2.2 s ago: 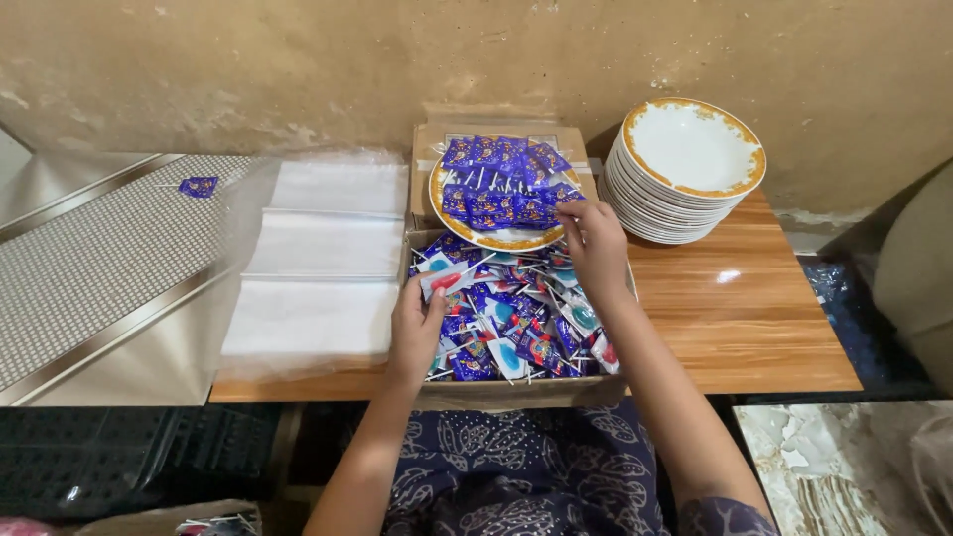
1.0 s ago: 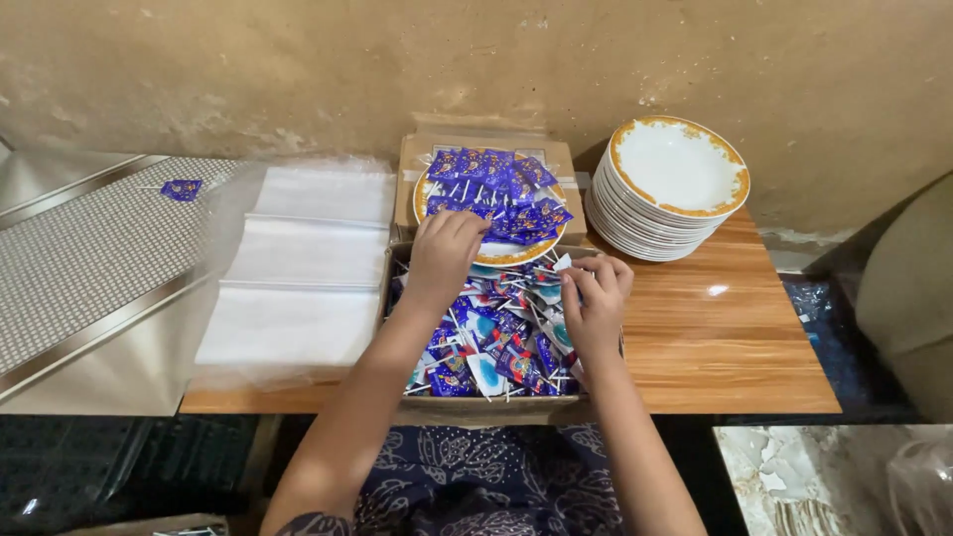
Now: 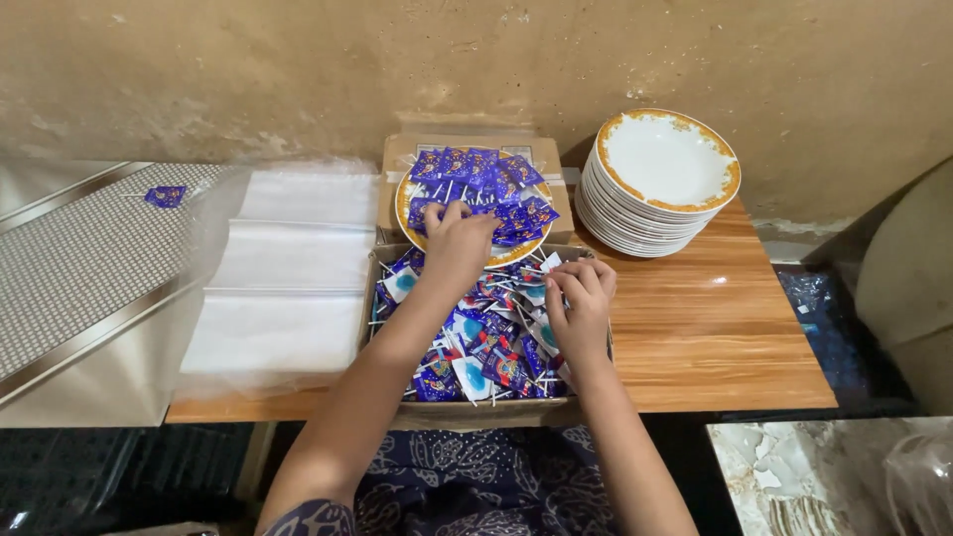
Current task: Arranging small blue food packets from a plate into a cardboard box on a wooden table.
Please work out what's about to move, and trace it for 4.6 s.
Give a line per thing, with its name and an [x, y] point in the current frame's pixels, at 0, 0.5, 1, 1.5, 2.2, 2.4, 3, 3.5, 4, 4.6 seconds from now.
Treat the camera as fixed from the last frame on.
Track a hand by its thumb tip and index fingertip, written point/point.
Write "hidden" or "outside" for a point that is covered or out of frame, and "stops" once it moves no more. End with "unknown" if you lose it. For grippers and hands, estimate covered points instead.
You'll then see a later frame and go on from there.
purple-wrapped red lollipop: hidden hidden hidden hidden [503, 347] [524, 305] [537, 216] [531, 213] stops
purple-wrapped lollipop: hidden hidden hidden hidden hidden hidden hidden [437, 326] [430, 313] [435, 262]
left hand: [492, 226]/[498, 226] [453, 290]/[468, 281] [448, 339]/[457, 334] [416, 371]/[418, 355] [453, 353]/[451, 335] [450, 358]/[454, 333] [445, 359]/[439, 343] [447, 339]/[440, 325] [422, 327]/[425, 302] [406, 268]/[425, 239]
right hand: [549, 277]/[545, 281] [557, 274]/[552, 278] [517, 362]/[516, 355] [432, 390]/[431, 379] [491, 354]/[479, 341] [516, 323]/[514, 293] [558, 237]/[546, 228] [539, 223]/[533, 223] [514, 233]/[521, 216] [512, 237]/[520, 217]

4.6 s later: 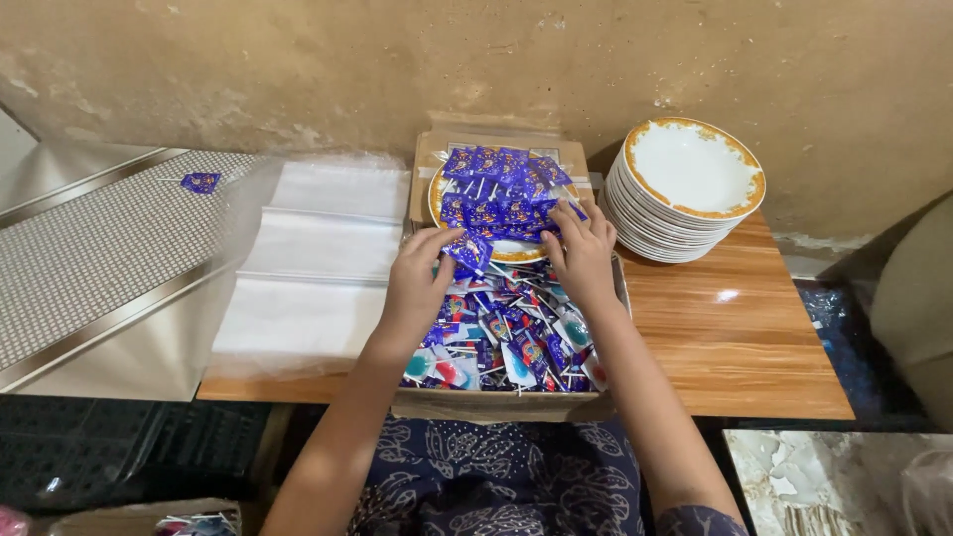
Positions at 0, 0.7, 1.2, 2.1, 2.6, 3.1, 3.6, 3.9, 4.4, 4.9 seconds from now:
purple-wrapped lollipop: [469, 253] [494, 216] [501, 215] [495, 213] [495, 213] [495, 213] [495, 213] hidden hidden hidden
purple-wrapped red lollipop: hidden hidden hidden hidden hidden hidden [526, 263] [542, 221] [532, 215] [531, 212]
purple-wrapped blue lollipop: hidden hidden hidden hidden hidden hidden [423, 290] [434, 252] [469, 222] [479, 214]
left hand: [443, 256]/[464, 230] [491, 226]/[490, 219] [498, 219]/[503, 216] [455, 311]/[460, 304] [445, 299]/[455, 294] [456, 302]/[461, 285] [434, 284]/[429, 276] [435, 257]/[434, 250] [459, 237]/[464, 230] [464, 220]/[468, 206]
right hand: [543, 233]/[550, 215] [539, 236]/[550, 209] [537, 238]/[548, 212] [521, 302]/[524, 303] [514, 300]/[521, 300] [520, 320]/[523, 319] [546, 267]/[552, 255] [568, 230]/[561, 225] [555, 219]/[552, 213] [555, 222]/[551, 219]

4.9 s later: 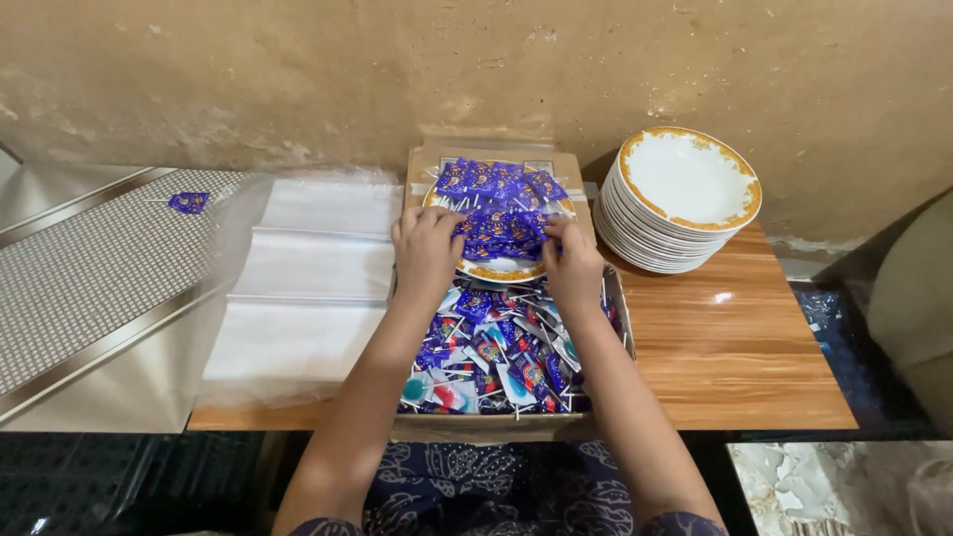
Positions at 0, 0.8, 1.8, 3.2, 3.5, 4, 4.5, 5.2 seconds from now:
purple-wrapped red lollipop: [527, 228] [507, 228] [507, 228] [507, 228] [507, 228] [507, 228] hidden hidden
purple-wrapped lollipop: hidden hidden hidden hidden [547, 350] [557, 315] [552, 228] [512, 217]
purple-wrapped lollipop: [474, 304] [474, 304] [474, 304] [474, 304] [486, 318] [494, 326] [498, 300] [470, 222]
left hand: [458, 236]/[462, 223] [445, 290]/[448, 274] [438, 331]/[445, 328] [440, 335]/[447, 332] [442, 338]/[449, 333] [445, 343]/[455, 336] [447, 317]/[455, 311] [437, 245]/[440, 239]
right hand: [551, 236]/[547, 233] [527, 234]/[533, 227] [518, 340]/[519, 336] [583, 366]/[597, 361] [555, 369]/[562, 351] [589, 332]/[587, 329] [581, 237]/[581, 236] [532, 232]/[534, 229]

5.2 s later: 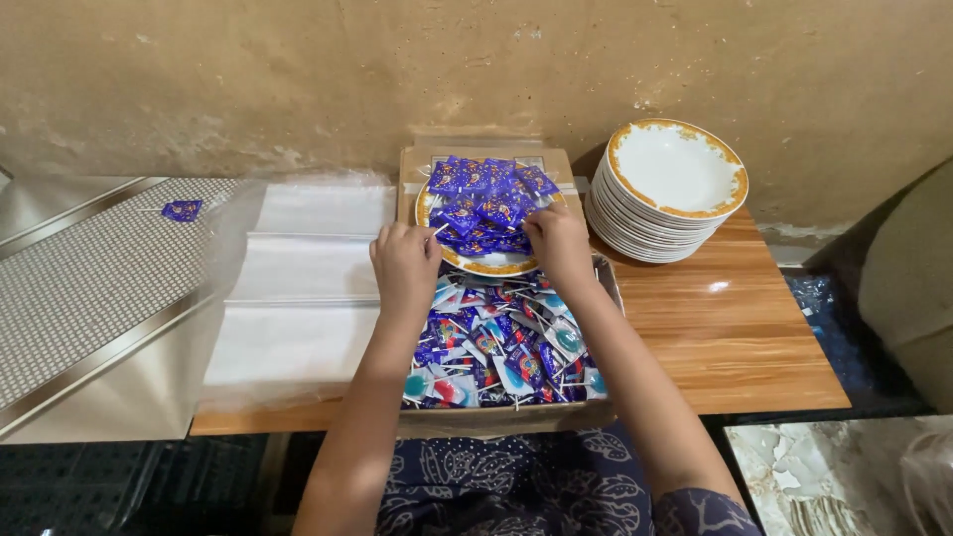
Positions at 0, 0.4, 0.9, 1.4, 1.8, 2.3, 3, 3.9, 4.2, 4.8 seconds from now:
purple-wrapped lollipop: [505, 213] [475, 210] [469, 209] [464, 211] [464, 211] [464, 211] [464, 211] hidden hidden hidden
left hand: [431, 243]/[434, 237] [428, 234]/[422, 238] [433, 233]/[426, 235] [439, 264]/[436, 260] [443, 314]/[452, 309] [445, 361]/[451, 356] [427, 356]/[433, 360] [476, 357]/[480, 353] [459, 367]/[453, 351] [456, 367]/[456, 365]
right hand: [524, 227]/[526, 224] [496, 230]/[498, 226] [491, 230]/[494, 224] [526, 251]/[529, 249] [561, 312]/[556, 308] [500, 366]/[505, 361] [563, 318]/[565, 318] [545, 272]/[556, 269] [546, 279]/[555, 276] [596, 315]/[597, 312]

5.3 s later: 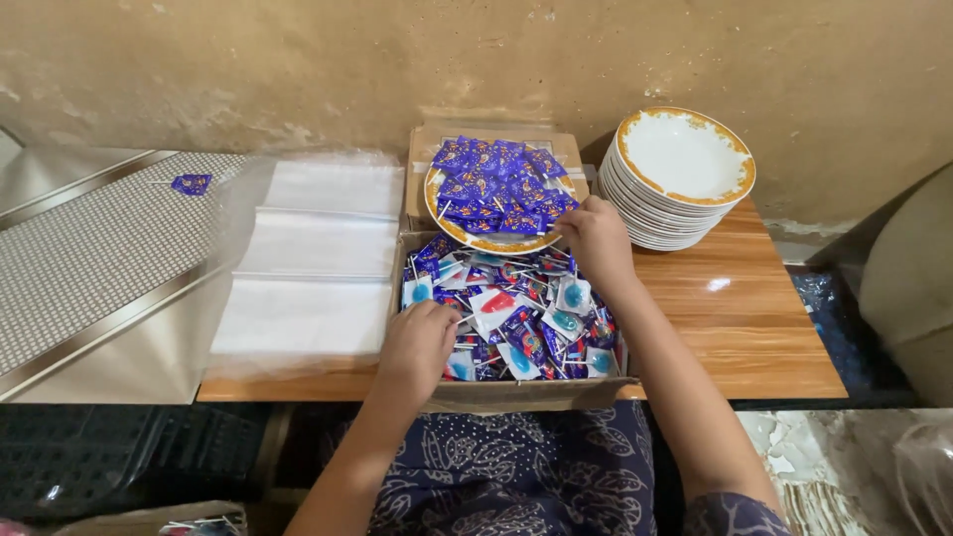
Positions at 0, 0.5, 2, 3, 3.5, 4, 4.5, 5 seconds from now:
purple-wrapped lollipop: [523, 222] [551, 184] [544, 170] stops
purple-wrapped red lollipop: [494, 305] [497, 278] [519, 224] [533, 210] [526, 198] [502, 178] [466, 191] [466, 191]
left hand: [457, 327]/[458, 320] [458, 302]/[460, 296] [485, 249]/[487, 245] [499, 228]/[501, 231] [493, 207]/[496, 211] [496, 194]/[496, 197] [452, 277]/[462, 270] [445, 317]/[457, 314]
right hand: [555, 227]/[559, 228] [571, 207]/[576, 207] [554, 199]/[562, 189] [554, 193]/[559, 192] [555, 195]/[559, 193] [551, 203]/[555, 201] [569, 228]/[568, 229] [558, 327]/[554, 321]

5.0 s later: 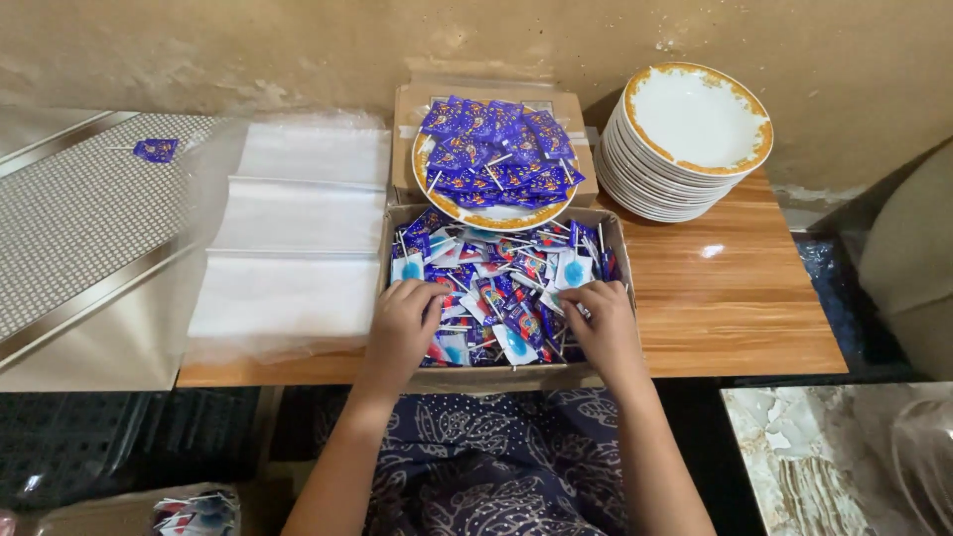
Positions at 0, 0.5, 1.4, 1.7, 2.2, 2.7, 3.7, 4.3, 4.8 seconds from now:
purple-wrapped lollipop: hidden hidden [613, 268] [616, 251] [608, 250] [548, 225] [521, 230] [522, 208] [518, 206]
purple-wrapped lollipop: hidden hidden hidden hidden hidden [411, 292] [400, 287] [454, 252] [480, 211]
left hand: [441, 298]/[454, 295] [445, 300]/[456, 295] [407, 290]/[423, 276] [420, 294]/[436, 282] [463, 342]/[476, 314] [427, 294]/[416, 296] [397, 292]/[390, 268] [433, 265]/[442, 252] [481, 229]/[486, 223]
right hand: [561, 306]/[557, 300] [626, 289]/[619, 279] [605, 275]/[620, 263] [623, 261]/[627, 261] [591, 273]/[605, 242] [542, 224]/[541, 216] [531, 237]/[527, 235] [525, 221]/[526, 208] [525, 224]/[524, 210]

